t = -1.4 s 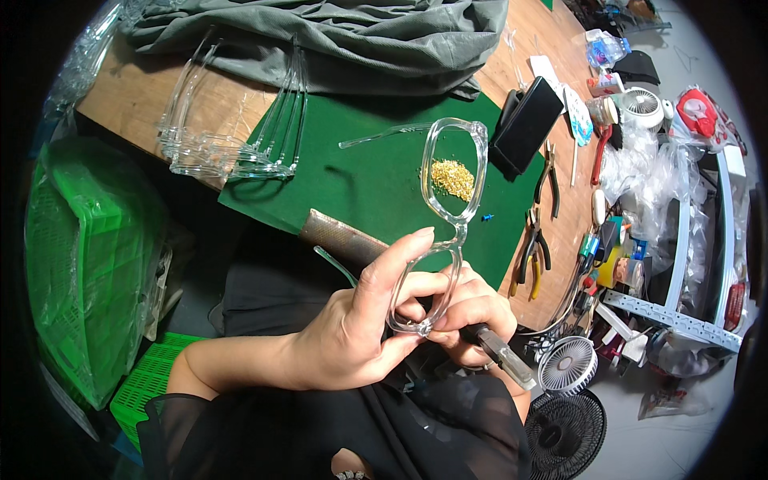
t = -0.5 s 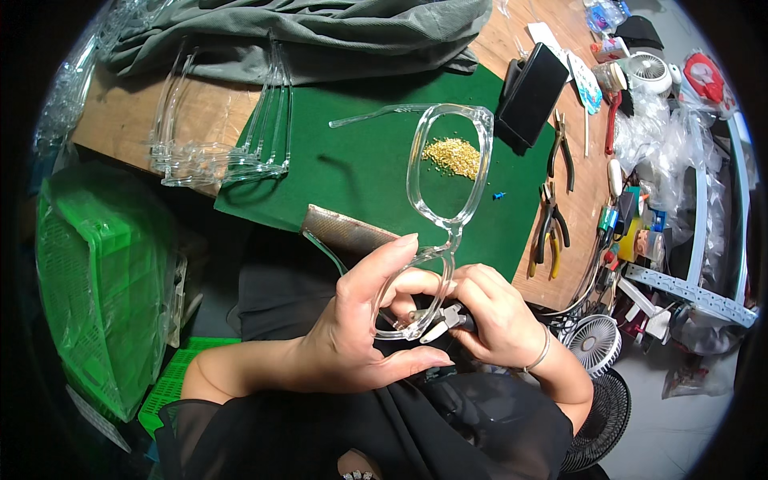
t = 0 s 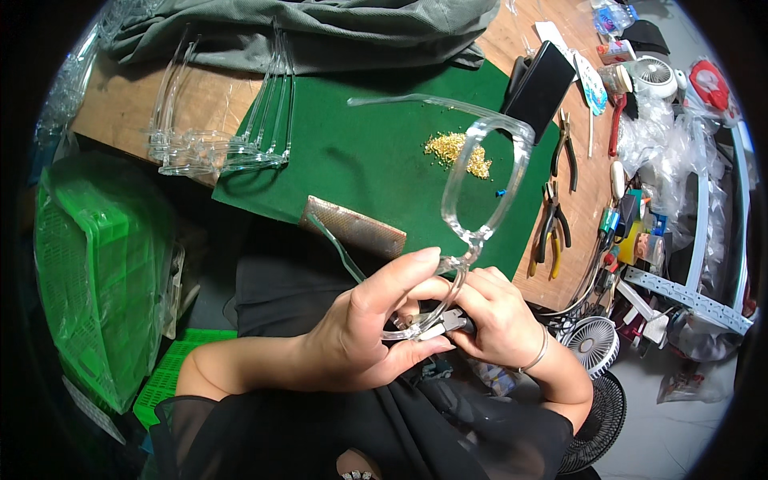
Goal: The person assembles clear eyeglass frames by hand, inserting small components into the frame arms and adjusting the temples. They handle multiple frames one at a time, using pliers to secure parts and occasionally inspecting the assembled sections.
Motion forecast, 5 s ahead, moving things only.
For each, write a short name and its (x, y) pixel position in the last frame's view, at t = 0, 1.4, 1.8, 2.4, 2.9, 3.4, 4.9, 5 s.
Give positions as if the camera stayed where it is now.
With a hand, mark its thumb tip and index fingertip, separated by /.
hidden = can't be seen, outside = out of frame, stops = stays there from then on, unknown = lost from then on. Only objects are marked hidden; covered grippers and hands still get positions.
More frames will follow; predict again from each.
clear eyeglass frame: (468, 250) (340, 191) (344, 245) (391, 270) (406, 287) (413, 294) (393, 316) (392, 317)
black-handled pliers with white jaws: (456, 322) (443, 235) (449, 204) (434, 180) (501, 312) (504, 321) (451, 306) (450, 307)
left hand: (440, 353)/(428, 249) (365, 329)/(293, 162) (327, 378)/(325, 189) (397, 312)/(410, 257) (413, 342)/(427, 279) (408, 350)/(426, 291) (387, 350)/(404, 311) (387, 351)/(404, 314)
right hand: (447, 326)/(452, 305) (447, 246)/(445, 213) (453, 217)/(458, 180) (437, 190)/(442, 177) (431, 284)/(451, 273) (428, 297)/(449, 283) (441, 313)/(446, 285) (441, 315)/(446, 287)

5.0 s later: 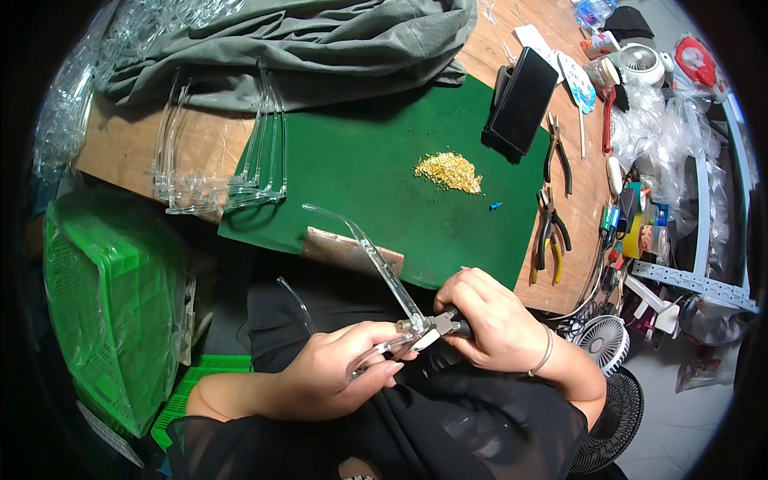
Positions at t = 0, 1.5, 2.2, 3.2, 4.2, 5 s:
clear eyeglass frame: (394, 337) (340, 368) (355, 301) (413, 324) (411, 327) (408, 331)
black-handled pliers with white jaws: (450, 324) (448, 247) (449, 199) (497, 341) (497, 336) (497, 319)
left hand: (391, 369)/(405, 333) (370, 361)/(398, 289) (369, 351)/(380, 284) (414, 371)/(427, 316) (412, 374)/(427, 317) (406, 377)/(425, 324)
right hand: (442, 331)/(444, 305) (431, 261)/(439, 246) (442, 209)/(447, 198) (427, 318)/(446, 310) (429, 327)/(442, 312) (424, 332)/(440, 313)

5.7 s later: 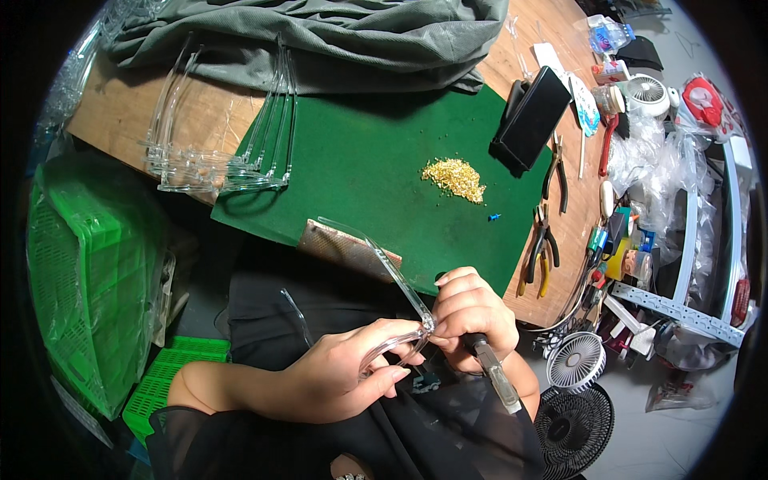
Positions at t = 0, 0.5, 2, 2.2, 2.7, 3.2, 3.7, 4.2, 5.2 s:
clear eyeglass frame: (404, 336) (405, 337) (402, 333) (402, 333) (398, 333) (396, 334) (392, 334) stops
black-handled pliers with white jaws: (485, 355) (487, 350) (484, 349) (482, 348) (481, 346) (477, 351) (498, 339) (447, 357) (443, 350)
left hand: (402, 374)/(418, 326) (398, 375)/(417, 327) (399, 376)/(417, 323) (397, 379)/(414, 327) (395, 379)/(415, 329) (393, 380)/(413, 330) (393, 385)/(414, 335) (395, 384)/(407, 347) (396, 373)/(401, 342)
right hand: (424, 330)/(437, 325) (424, 334)/(439, 326) (421, 331)/(435, 322) (420, 333)/(435, 322) (419, 336)/(433, 322) (416, 336)/(429, 323) (432, 346)/(443, 315) (425, 380)/(421, 357) (422, 374)/(417, 362)

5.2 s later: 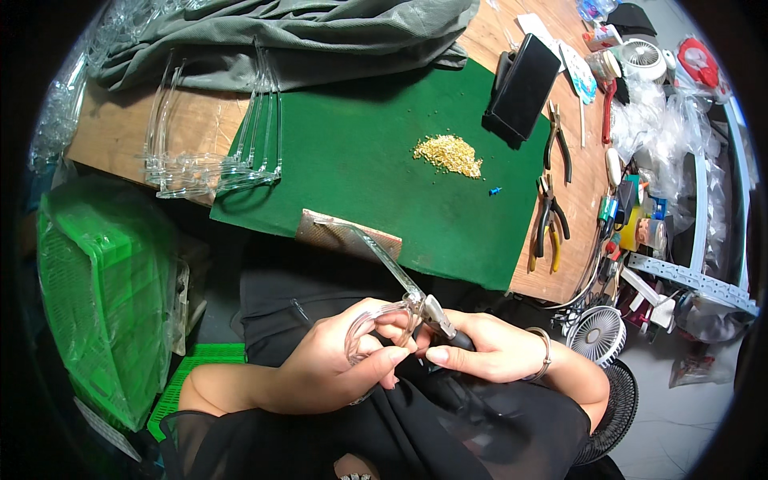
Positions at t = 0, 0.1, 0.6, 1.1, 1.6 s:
clear eyeglass frame: (389, 314) (391, 315) (396, 343) (397, 349) (381, 342)
left hand: (400, 357)/(404, 325) (400, 357)/(404, 325) (387, 363)/(409, 336) (387, 362)/(410, 340) (375, 357)/(403, 334)
right hand: (427, 357)/(424, 345) (427, 355)/(426, 339) (442, 328)/(442, 302) (439, 323)/(447, 306) (441, 327)/(441, 293)

